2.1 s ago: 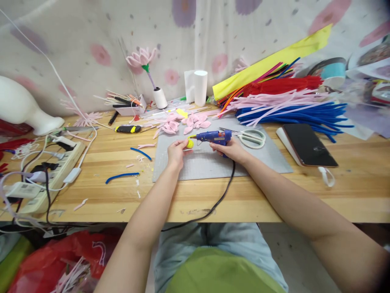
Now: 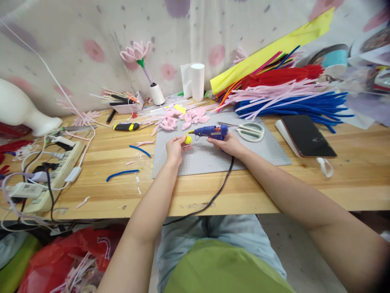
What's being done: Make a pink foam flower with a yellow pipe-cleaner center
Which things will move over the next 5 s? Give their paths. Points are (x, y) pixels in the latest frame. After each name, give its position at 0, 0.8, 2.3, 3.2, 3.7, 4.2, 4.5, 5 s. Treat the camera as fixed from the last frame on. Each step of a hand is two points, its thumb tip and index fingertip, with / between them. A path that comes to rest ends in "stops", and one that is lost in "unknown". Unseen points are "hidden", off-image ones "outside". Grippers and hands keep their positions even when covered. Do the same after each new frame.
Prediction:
blue hot glue gun: (213, 132) (225, 125) (212, 129) stops
right hand: (206, 139)/(212, 142) (215, 130)/(217, 136) (196, 141)/(197, 146) (188, 143)/(191, 147) (188, 144)/(187, 149) (187, 143)/(186, 147) (187, 141)/(189, 145) (189, 146)/(190, 148)

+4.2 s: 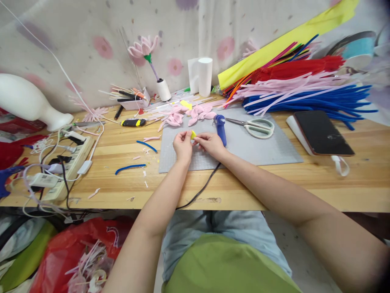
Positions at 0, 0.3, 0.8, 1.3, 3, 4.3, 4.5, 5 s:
left hand: (191, 128)/(190, 133) (191, 126)/(192, 133) (190, 130)/(189, 135) (199, 138)/(194, 137) (178, 130)/(176, 131) (172, 128)/(173, 137) (182, 136)/(175, 128) (190, 138)/(189, 139)

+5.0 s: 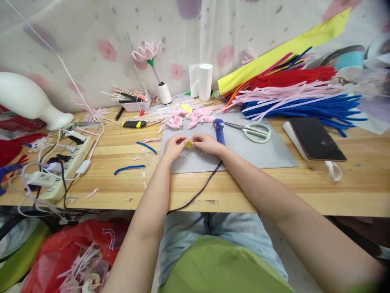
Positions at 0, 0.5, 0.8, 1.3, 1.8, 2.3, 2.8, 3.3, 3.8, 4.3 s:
left hand: (190, 140)/(189, 141) (189, 136)/(188, 139) (186, 133)/(188, 137) (187, 139)/(188, 139) (189, 138)/(189, 138) (188, 134)/(189, 135) (189, 133)/(189, 134) (191, 135)/(190, 137) (192, 134)/(189, 134) (194, 138)/(190, 140)
right hand: (192, 144)/(194, 146) (189, 139)/(192, 143) (190, 139)/(192, 143) (190, 138)/(190, 141) (190, 139)/(191, 140) (190, 139)/(191, 144) (189, 135)/(193, 138) (191, 140)/(194, 140) (188, 140)/(193, 140) (191, 143)/(193, 142)

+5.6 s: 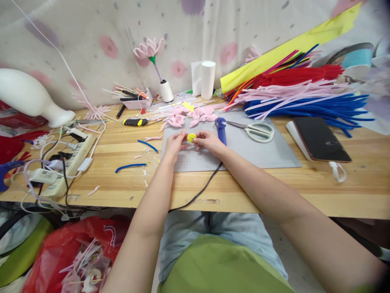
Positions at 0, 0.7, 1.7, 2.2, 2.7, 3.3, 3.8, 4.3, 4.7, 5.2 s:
blue hot glue gun: (221, 128) (221, 128) (221, 128) (221, 128) (221, 128) (221, 129) (216, 123) (208, 126) (211, 125) (211, 124)
yellow pipe-cleaner coil: (191, 138) (192, 138) (193, 139) (192, 138) (190, 138) (187, 139) (196, 143) (198, 143) (198, 141) (199, 140)
left hand: (188, 129)/(189, 135) (190, 129)/(189, 137) (195, 134)/(192, 137) (195, 137)/(192, 139) (193, 138)/(190, 135) (188, 138)/(187, 136) (194, 140)/(195, 137) (196, 139)/(197, 137) stops
right hand: (190, 141)/(194, 139) (191, 141)/(195, 139) (192, 138)/(195, 138) (193, 139)/(193, 140) (190, 136)/(192, 140) (217, 134)/(226, 133) (204, 136)/(209, 129) (200, 140)/(204, 130) (201, 138)/(206, 129) (202, 137)/(206, 127)

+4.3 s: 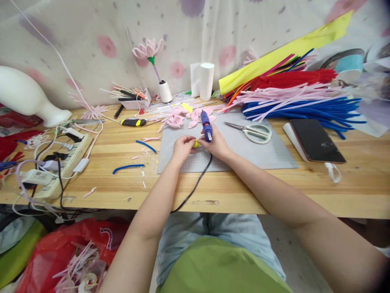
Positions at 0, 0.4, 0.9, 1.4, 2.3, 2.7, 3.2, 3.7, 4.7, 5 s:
blue hot glue gun: (207, 127) (209, 126) (210, 125) (215, 123) (214, 134) (211, 136) (211, 136) (213, 133) (215, 132) (224, 124)
yellow pipe-cleaner coil: (196, 144) (197, 142) (198, 141) (201, 143) (189, 142) stops
left hand: (195, 140)/(196, 138) (195, 136)/(196, 139) (196, 138)/(196, 139) (200, 140)/(199, 142) (187, 139)/(189, 140) (188, 139)/(189, 141) (188, 139)/(190, 142) (188, 140)/(191, 142) (188, 139)/(189, 141) (190, 136)/(190, 140)
right hand: (199, 141)/(202, 131) (200, 139)/(205, 130) (200, 138)/(205, 128) (201, 135)/(207, 124) (206, 144)/(211, 144) (205, 145)/(208, 144) (205, 145)/(207, 143) (206, 142)/(207, 139) (208, 141)/(211, 141) (216, 129)/(219, 131)

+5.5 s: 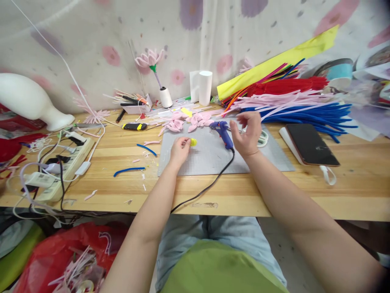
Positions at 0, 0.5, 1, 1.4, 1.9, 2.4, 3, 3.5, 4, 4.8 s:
left hand: (190, 140)/(192, 140) (195, 142)/(197, 143) (195, 142)/(197, 145) (202, 143)/(199, 142) (200, 144)/(194, 141) (200, 143)/(192, 137) (202, 142)/(195, 141) (201, 141)/(197, 145) (196, 141)/(193, 143) (192, 140)/(190, 143)
right hand: (227, 123)/(229, 119) (197, 139)/(198, 142) (194, 144)/(199, 144) (197, 141)/(201, 142) stops

